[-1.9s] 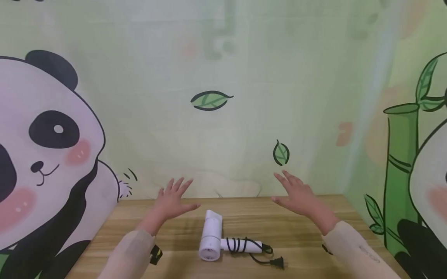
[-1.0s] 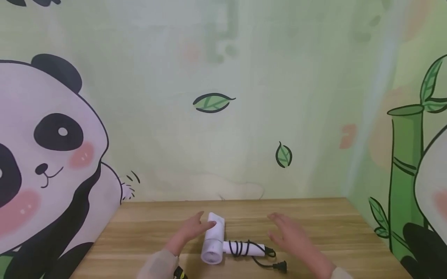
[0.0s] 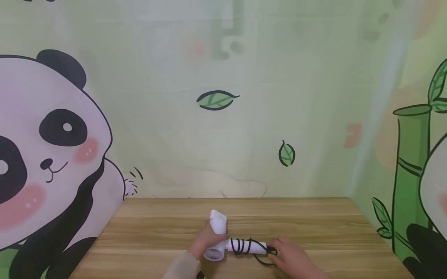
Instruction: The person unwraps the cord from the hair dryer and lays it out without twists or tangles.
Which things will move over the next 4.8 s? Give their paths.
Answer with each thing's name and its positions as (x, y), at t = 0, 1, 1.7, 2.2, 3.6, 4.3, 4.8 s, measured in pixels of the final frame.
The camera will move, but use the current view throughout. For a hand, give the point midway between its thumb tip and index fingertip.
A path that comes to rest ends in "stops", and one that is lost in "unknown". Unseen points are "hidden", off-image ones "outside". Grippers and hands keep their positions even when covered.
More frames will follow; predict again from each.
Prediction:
white hair dryer with black cord: (227, 243) (230, 236) (230, 231) (225, 224) (212, 209) (204, 207) (201, 198)
left hand: (217, 222) (220, 215) (220, 208) (215, 204) (204, 190) (194, 190) (191, 182)
right hand: (262, 243) (279, 224) (259, 236) (261, 229) (274, 224) (280, 256) (280, 263)

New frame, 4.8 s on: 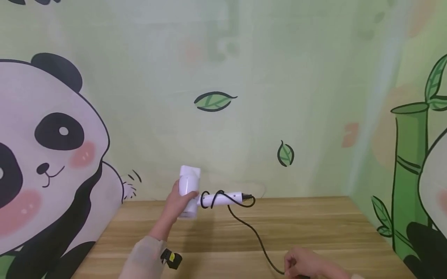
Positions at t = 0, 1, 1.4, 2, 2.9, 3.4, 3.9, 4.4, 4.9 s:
white hair dryer with black cord: (200, 200) (213, 219) (207, 206) (216, 208) (213, 217) (211, 200) (229, 207) (219, 230) (206, 229)
left hand: (190, 183) (203, 198) (197, 188) (209, 188) (205, 197) (202, 182) (221, 186) (214, 206) (200, 207)
right hand: (280, 264) (277, 186) unknown

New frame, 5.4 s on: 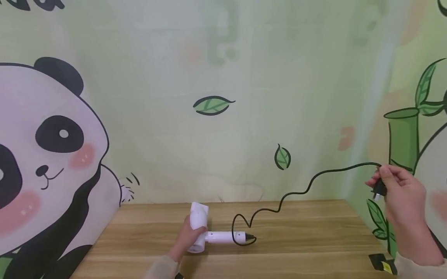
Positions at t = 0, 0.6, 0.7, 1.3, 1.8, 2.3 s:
right hand: (366, 163) (403, 185) (383, 188) (320, 201) (295, 223) (284, 241)

